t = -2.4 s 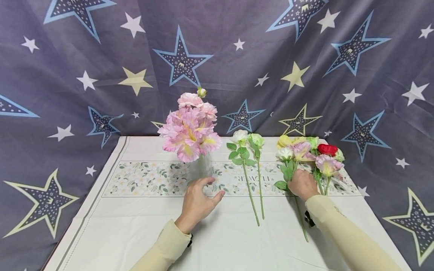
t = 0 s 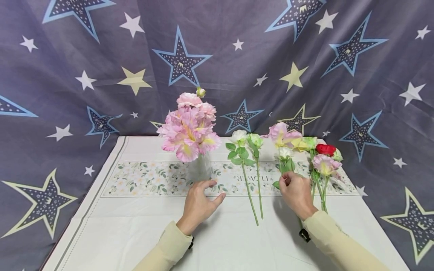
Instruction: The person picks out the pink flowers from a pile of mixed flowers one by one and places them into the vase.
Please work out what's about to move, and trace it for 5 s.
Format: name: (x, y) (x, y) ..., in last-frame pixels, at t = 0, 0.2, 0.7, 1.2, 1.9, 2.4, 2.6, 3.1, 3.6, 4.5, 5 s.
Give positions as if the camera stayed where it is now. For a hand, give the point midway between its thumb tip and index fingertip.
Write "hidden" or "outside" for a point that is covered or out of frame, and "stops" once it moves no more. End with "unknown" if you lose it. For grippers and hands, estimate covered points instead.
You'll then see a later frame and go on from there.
pink and yellow iris flower: (282, 138) (278, 139) (270, 141) (264, 144) (255, 149) (247, 153) (244, 155) (238, 157) (234, 158) (230, 163) (230, 163)
left hand: (216, 188) (216, 188) (216, 188) (218, 189) (219, 191) (222, 191) (223, 191) (228, 192) (233, 191) stops
right hand: (276, 178) (275, 180) (270, 184) (267, 188) (259, 193) (254, 198) (252, 200) (247, 202) (242, 206) (237, 210) (237, 208)

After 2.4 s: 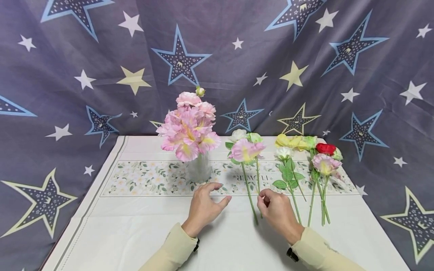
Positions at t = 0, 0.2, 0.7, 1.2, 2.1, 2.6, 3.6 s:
pink and yellow iris flower: (247, 153) (244, 154) (238, 156) (234, 158) (230, 162) (229, 163) (208, 156)
left hand: (222, 190) (223, 190) (228, 191) (232, 190) (232, 188) (232, 189) (210, 172)
right hand: (253, 198) (252, 199) (247, 201) (242, 205) (237, 209) (237, 207) (239, 203)

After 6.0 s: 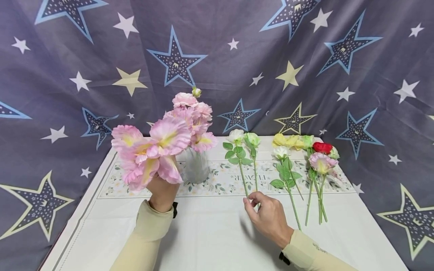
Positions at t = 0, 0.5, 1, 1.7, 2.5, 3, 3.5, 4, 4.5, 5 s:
right hand: (240, 199) (240, 199) (241, 200) (241, 199) (240, 200) (242, 199) (245, 196) (249, 193) (253, 191) (259, 189)

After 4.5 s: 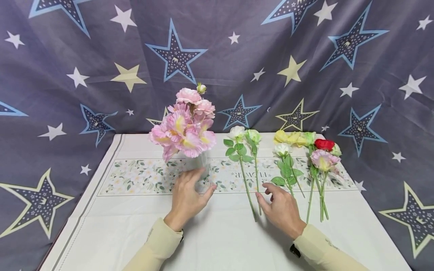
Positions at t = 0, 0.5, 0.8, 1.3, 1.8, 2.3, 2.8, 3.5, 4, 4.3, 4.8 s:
left hand: (206, 177) (209, 182) (211, 186) (214, 188) stops
right hand: (253, 189) (259, 186) (263, 184) (270, 183) (283, 180) (301, 175) (314, 180) (319, 192) (319, 191) (318, 189) (317, 183)

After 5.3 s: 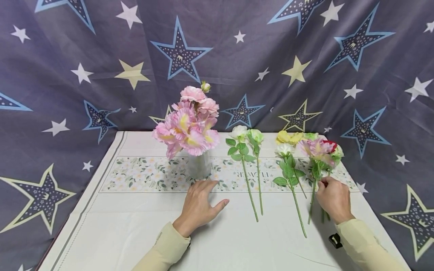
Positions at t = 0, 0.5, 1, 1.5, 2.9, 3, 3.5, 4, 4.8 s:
pink and yellow iris flower: (318, 152) (307, 149) (296, 149) (284, 149) (251, 152) (250, 152) (244, 152) (239, 154) (234, 158)
left hand: (218, 190) (218, 190) (218, 190) (219, 190) (223, 190) (224, 190) (228, 187) (235, 183) (238, 182)
right hand: (313, 181) (306, 179) (296, 179) (285, 180) (255, 184) (253, 184) (246, 185) (241, 188) (237, 191)

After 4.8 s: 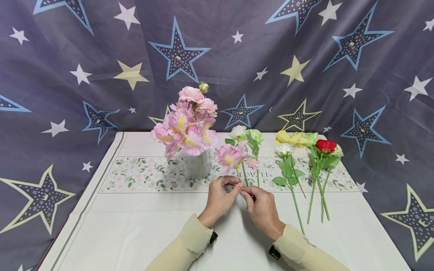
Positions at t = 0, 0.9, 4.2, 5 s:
pink and yellow iris flower: (233, 158) (230, 166) (171, 140) (181, 136)
left hand: (236, 182) (231, 175) (175, 144) (184, 152)
right hand: (236, 191) (240, 188) (250, 186) (251, 186)

